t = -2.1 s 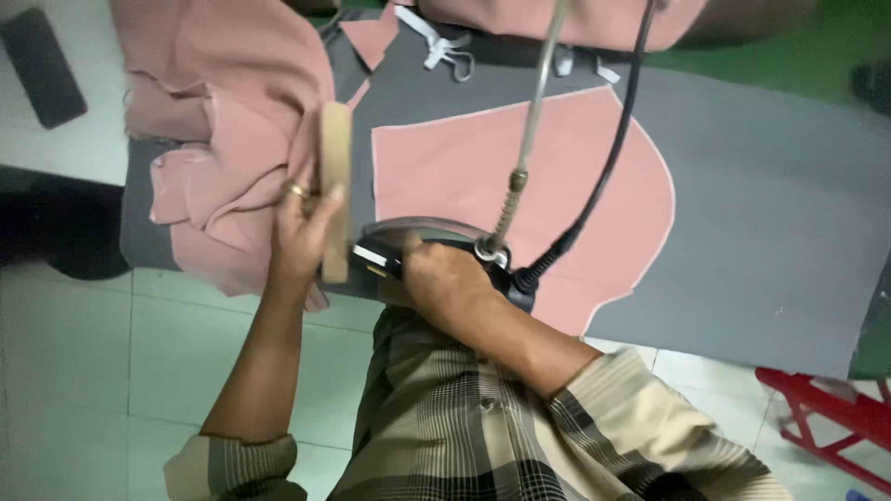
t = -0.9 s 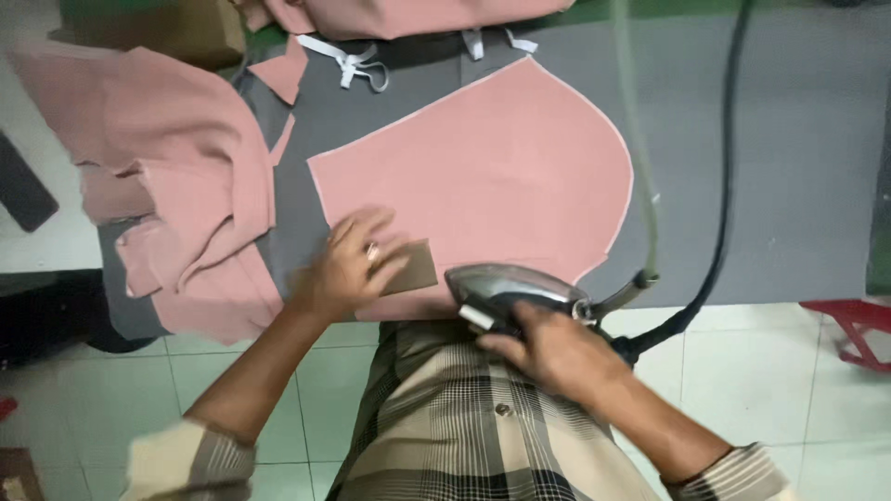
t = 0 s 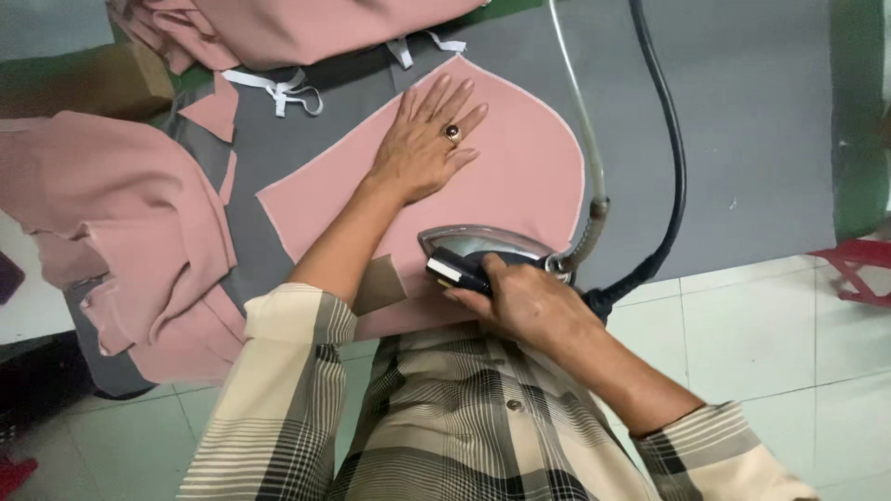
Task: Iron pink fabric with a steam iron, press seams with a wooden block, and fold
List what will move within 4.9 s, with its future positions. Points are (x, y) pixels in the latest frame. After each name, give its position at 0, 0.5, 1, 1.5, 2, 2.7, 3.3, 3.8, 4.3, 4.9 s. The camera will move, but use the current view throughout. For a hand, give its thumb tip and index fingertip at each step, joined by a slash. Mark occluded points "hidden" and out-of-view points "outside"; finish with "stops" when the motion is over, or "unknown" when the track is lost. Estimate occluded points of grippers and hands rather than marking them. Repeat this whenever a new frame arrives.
black steam iron: (494, 264) (495, 221) (475, 224) (440, 312) (381, 275) (263, 229) (403, 165) (496, 122) (536, 159) (507, 284)
flat wooden pressing block: (373, 285) (373, 285) (272, 264) (215, 228) stops
left hand: (474, 154)/(486, 108) (387, 215)/(383, 170) (324, 254)/(296, 216) (367, 312)/(333, 277) (332, 296)/(304, 268) (266, 294)/(230, 273) (342, 215)/(295, 180) (343, 215)/(295, 178) (429, 285)/(423, 248) (520, 174)/(530, 130)
right hand: (452, 298)/(491, 279) (463, 241)/(490, 227) (430, 234)/(469, 220) (404, 377)/(428, 336) (351, 319)/(376, 283) (204, 260)/(254, 226) (345, 149)/(401, 138) (456, 61)/(497, 94) (507, 111)/(544, 118) (465, 305)/(500, 296)

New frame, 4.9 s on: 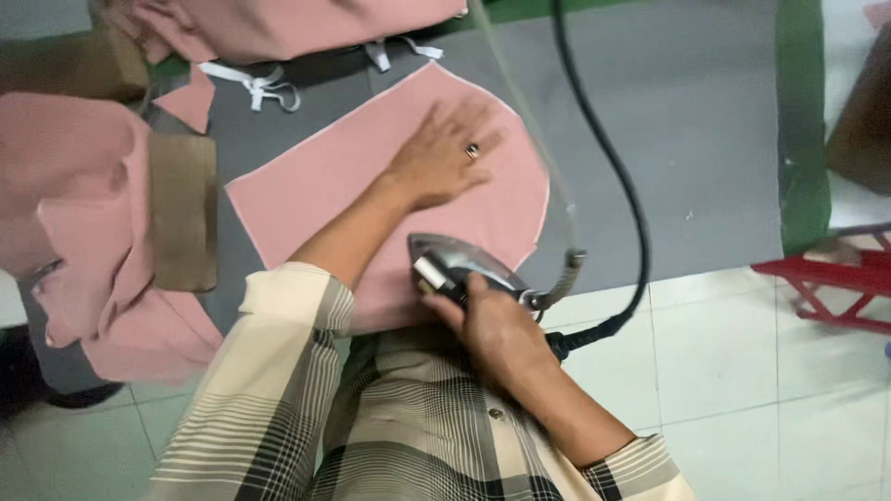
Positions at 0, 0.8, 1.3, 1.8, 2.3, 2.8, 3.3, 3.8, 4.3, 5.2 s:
black steam iron: (473, 283) (523, 235) (495, 281) (490, 212) (470, 172) (454, 173) (446, 307) (383, 291) (308, 301) (538, 235)
flat wooden pressing block: (182, 212) (182, 212) (182, 212) (182, 212) (182, 212) (182, 212) (182, 212) (182, 212) (181, 195) (406, 262)
left hand: (491, 180)/(501, 138) (464, 167)/(462, 119) (463, 156)/(461, 112) (408, 272)/(405, 245) (504, 338)/(512, 287) (431, 322)/(421, 290) (362, 331)/(336, 264) (267, 300)/(234, 266) (223, 203)/(160, 175) (428, 288)/(448, 256)
right hand: (430, 301)/(466, 295) (500, 209)/(523, 212) (474, 310)/(476, 297) (474, 242)/(480, 214) (457, 193)/(462, 172) (450, 180)/(464, 158) (451, 342)/(439, 319) (370, 330)/(372, 304) (296, 315)/(300, 306) (532, 232)/(553, 211)

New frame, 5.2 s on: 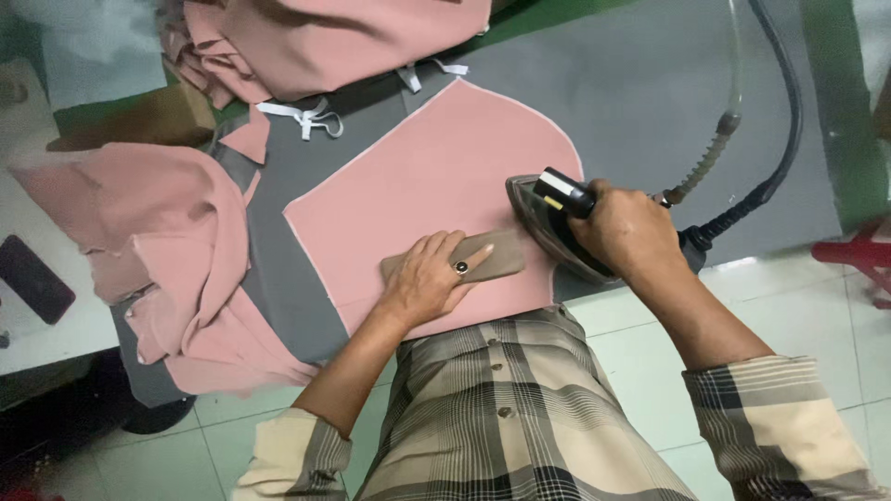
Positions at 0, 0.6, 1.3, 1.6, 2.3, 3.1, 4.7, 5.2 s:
black steam iron: (578, 225) (669, 191) (519, 215) (502, 133) (620, 67) (657, 67) (561, 165) (561, 165)
flat wooden pressing block: (452, 262) (519, 244) (353, 219) (351, 225) (348, 224) (374, 291) (254, 268) (254, 268)
pink fabric sleeve piece: (434, 206) (434, 206) (434, 206) (434, 206) (434, 206) (434, 206) (486, 251) (418, 127)
left hand: (475, 286)/(491, 252) (543, 269)/(560, 233) (386, 223)/(359, 188) (384, 222)/(357, 187) (386, 226)/(356, 188) (383, 271)/(379, 271) (375, 264)/(372, 263) (159, 303)/(147, 299)
right hand: (572, 222)/(590, 201) (622, 176)/(647, 179) (465, 201)/(493, 190) (471, 103)/(504, 111) (620, 63)/(640, 43) (676, 85)/(699, 75) (564, 147)/(541, 133) (727, 74)/(719, 72)

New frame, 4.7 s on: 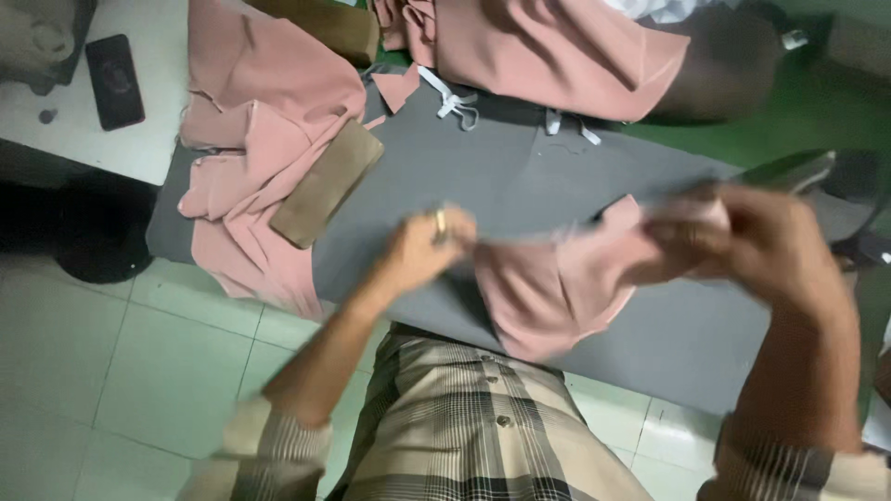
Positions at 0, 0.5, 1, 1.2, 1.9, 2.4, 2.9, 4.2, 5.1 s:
pink fabric sleeve piece: (571, 283) (657, 156) (523, 226) (523, 226) (519, 229) (521, 220) (519, 218) (526, 216) (484, 202)
left hand: (472, 240)/(468, 239) (433, 160)/(451, 152) (419, 295)/(428, 288) (427, 308)/(431, 304) (485, 331)/(483, 318) (484, 293)/(478, 287) (487, 285)/(486, 277) (490, 311)/(506, 300) (506, 302)/(453, 259)
right hand: (695, 236)/(679, 216) (875, 251)/(870, 246) (577, 332)/(578, 324) (583, 339)/(577, 330) (583, 343)/(583, 336) (585, 321)/(592, 320) (582, 318)/(599, 317) (587, 322)/(596, 331) (530, 323)/(529, 305)

